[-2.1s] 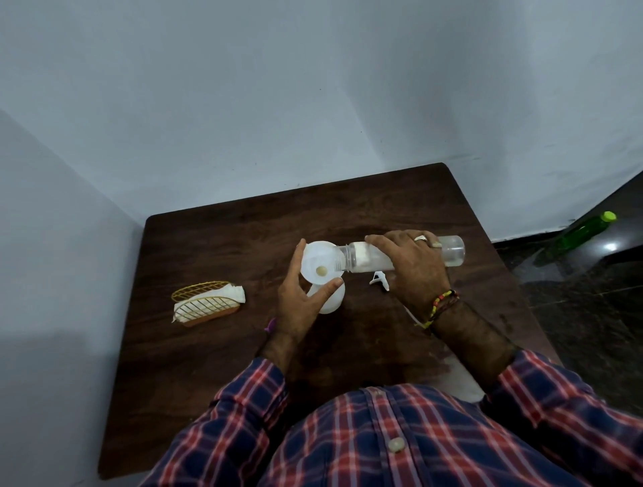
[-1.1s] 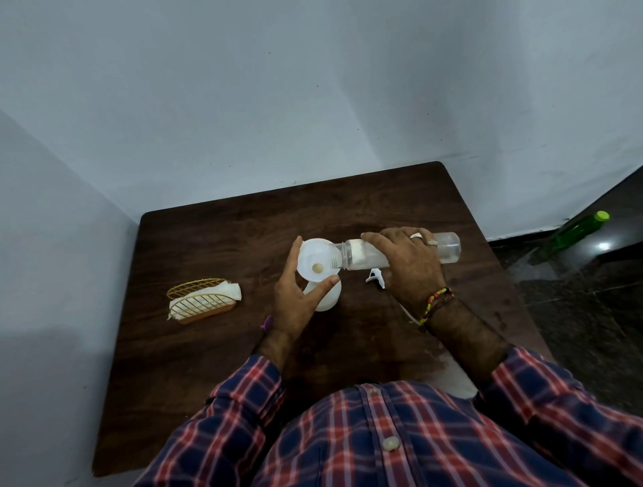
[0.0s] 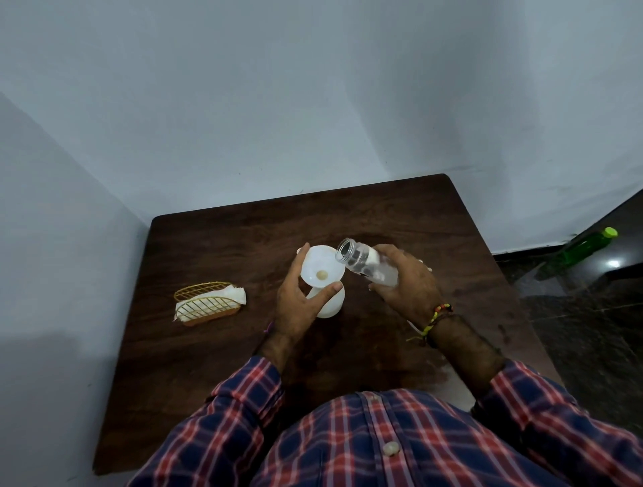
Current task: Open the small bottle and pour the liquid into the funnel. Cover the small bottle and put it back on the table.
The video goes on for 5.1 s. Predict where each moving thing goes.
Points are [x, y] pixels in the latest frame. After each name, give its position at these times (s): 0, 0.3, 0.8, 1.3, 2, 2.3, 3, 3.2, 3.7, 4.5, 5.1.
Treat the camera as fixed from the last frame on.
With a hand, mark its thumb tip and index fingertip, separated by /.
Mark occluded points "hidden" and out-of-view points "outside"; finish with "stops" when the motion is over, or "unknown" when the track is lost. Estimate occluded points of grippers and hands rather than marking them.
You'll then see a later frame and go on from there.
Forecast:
clear cylindrical bottle: [383, 271] [383, 268] [387, 285] [399, 269] [390, 250] [392, 249] [403, 234] [409, 234] [402, 247] [399, 246] [395, 246]
purple bottle cap: [269, 328] [272, 328] [277, 328] [263, 304] [339, 172] [385, 159] [390, 163] [395, 162] [397, 165] [386, 170] [381, 173]
left hand: [343, 282]/[308, 245] [333, 281]/[288, 242] [289, 323]/[273, 306] [277, 301]/[256, 286] [346, 171]/[322, 157] [382, 171]/[362, 157] [384, 182]/[365, 161] [392, 180]/[369, 165] [366, 178]/[376, 157] [350, 183]/[341, 159] [349, 183]/[341, 171]
right hand: [368, 286]/[375, 248] [365, 284]/[379, 247] [366, 295]/[384, 260] [378, 274]/[400, 246] [372, 253]/[392, 224] [370, 253]/[393, 216] [376, 236]/[404, 194] [380, 234]/[415, 189] [376, 238]/[403, 204] [374, 241]/[400, 204] [369, 241]/[395, 203]

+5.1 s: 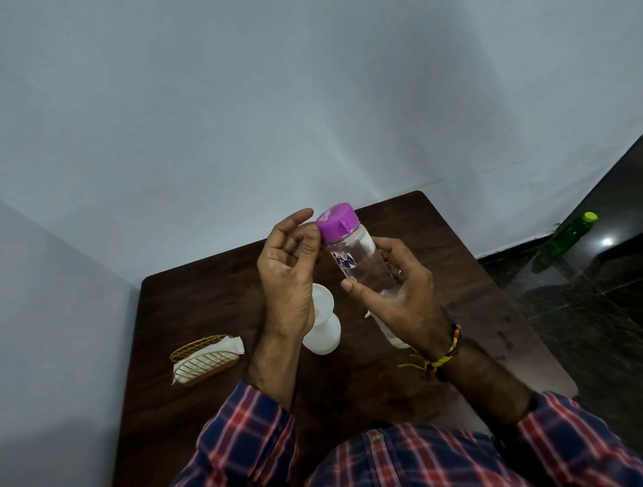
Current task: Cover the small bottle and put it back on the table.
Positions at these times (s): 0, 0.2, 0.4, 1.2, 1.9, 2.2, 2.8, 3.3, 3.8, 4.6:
clear cylindrical bottle: [371, 280] [370, 280] [369, 281] [370, 300] [368, 289] [374, 283] [366, 285] [343, 279] [228, 309] [176, 271]
purple bottle cap: [338, 222] [338, 221] [336, 222] [338, 227] [336, 228] [340, 226] [330, 237] [295, 227] [167, 262] [151, 248]
left hand: [316, 229]/[309, 216] [315, 222]/[314, 213] [315, 222]/[320, 216] [315, 227]/[317, 223] [335, 239]/[326, 211] [344, 228]/[327, 212] [347, 237]/[327, 213] [254, 297]/[231, 291] [229, 405]/[159, 426] [243, 413]/[168, 421]
right hand: [345, 280]/[364, 238] [343, 281]/[362, 238] [343, 282]/[361, 240] [353, 279]/[349, 253] [343, 287]/[355, 247] [341, 284]/[364, 244] [334, 289]/[357, 250] [302, 289]/[328, 250] [160, 328]/[196, 282] [141, 281]/[159, 259]

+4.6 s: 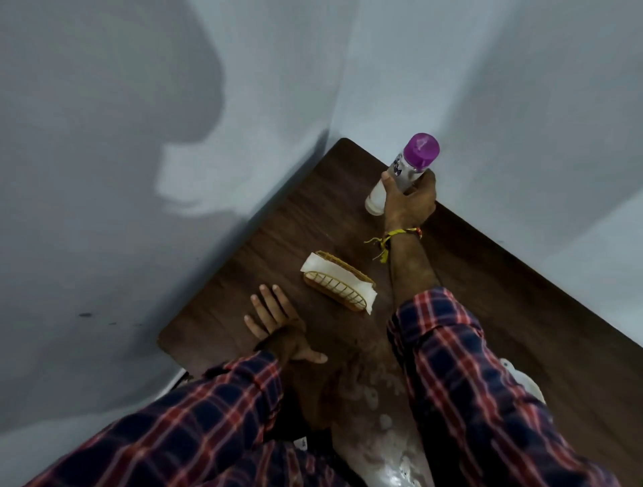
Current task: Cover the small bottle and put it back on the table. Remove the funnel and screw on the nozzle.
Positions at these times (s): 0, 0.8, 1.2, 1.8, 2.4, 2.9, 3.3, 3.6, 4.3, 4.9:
clear cylindrical bottle: [396, 183] [400, 170] stops
white plastic funnel: [524, 384] [524, 384] [524, 384] [524, 384] [524, 384] [503, 398] [507, 397] [516, 401] [529, 404] [572, 391]
right hand: [382, 173]/[413, 168] [388, 173]/[422, 171] [394, 245]/[430, 243] [477, 383]/[493, 380] [492, 432]/[557, 388] [491, 439]/[555, 390] [495, 437]/[561, 389] [504, 441]/[554, 403] [507, 450]/[517, 457] [604, 426]/[612, 433]

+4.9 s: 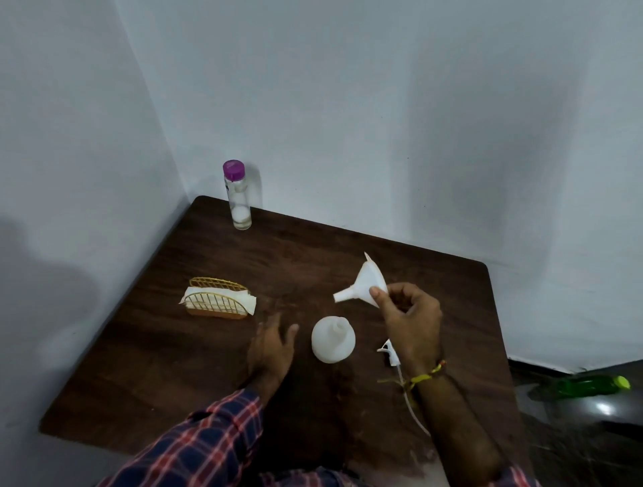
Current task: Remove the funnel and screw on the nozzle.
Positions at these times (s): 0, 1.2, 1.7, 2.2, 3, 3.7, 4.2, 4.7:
white plastic funnel: [366, 283] hidden [293, 229] stops
white trigger spray nozzle with tube: [390, 351] [390, 351] [390, 351] [390, 351] [399, 342] [477, 250] [456, 254] [439, 258]

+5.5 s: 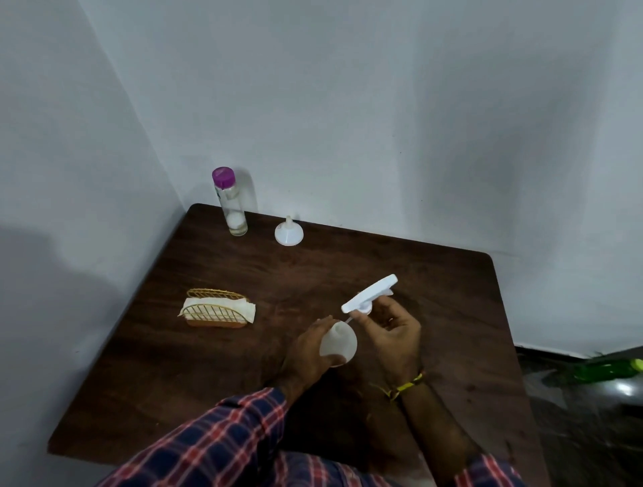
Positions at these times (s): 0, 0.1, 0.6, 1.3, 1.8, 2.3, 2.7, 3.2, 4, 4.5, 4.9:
translucent white spray bottle: [340, 343] [339, 343] [332, 348] [335, 347] [332, 349] [336, 348] [332, 347] [332, 344] [328, 346] stops
white trigger spray nozzle with tube: [370, 295] [365, 299] [347, 315] [343, 316] [347, 317] [345, 317] [346, 318] stops
left hand: [346, 356]/[332, 321] [346, 353]/[330, 319] [346, 358]/[333, 319] [345, 354]/[330, 320] [342, 356]/[327, 320] [344, 354]/[329, 320] [345, 350]/[332, 320] [348, 353]/[335, 322] [336, 348]/[337, 329] [335, 358]/[334, 331] [330, 347]/[331, 330]
right hand: [354, 314]/[361, 299] [348, 319]/[353, 302] [337, 335]/[337, 325] [336, 334]/[331, 319] [334, 336]/[336, 307] [343, 332]/[336, 318] [333, 336]/[334, 319] [332, 331]/[342, 326] [331, 340]/[338, 319] [331, 333]/[349, 326] [332, 333]/[345, 326]

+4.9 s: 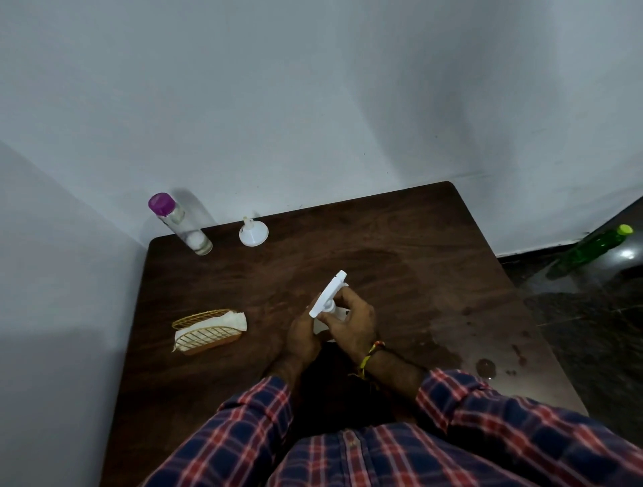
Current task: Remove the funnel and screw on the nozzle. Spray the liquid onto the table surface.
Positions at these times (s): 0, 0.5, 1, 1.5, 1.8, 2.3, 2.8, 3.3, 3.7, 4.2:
translucent white spray bottle: [321, 326] [321, 325] [322, 324] [321, 321] [324, 328] [379, 391] [368, 392] [415, 435] [409, 401] [467, 432]
white trigger spray nozzle with tube: [329, 294] [326, 294] [328, 292] [328, 293] [332, 291] [333, 321] [311, 319] [330, 384] [350, 316] [378, 364]
left hand: [322, 325]/[319, 309] [323, 316]/[320, 310] [325, 307]/[324, 304] [330, 306]/[325, 313] [337, 344]/[317, 310] [282, 400]/[255, 363] [281, 424]/[257, 364] [283, 422]/[257, 366] [312, 412]/[281, 360] [327, 426]/[292, 360]
right hand: [316, 313]/[328, 302] [319, 305]/[323, 304] [323, 303]/[326, 306] [303, 306]/[326, 299] [309, 293]/[321, 276] [314, 327]/[317, 325] [291, 326]/[314, 319] [311, 398]/[323, 384] [333, 322]/[353, 318] [364, 374]/[363, 358]

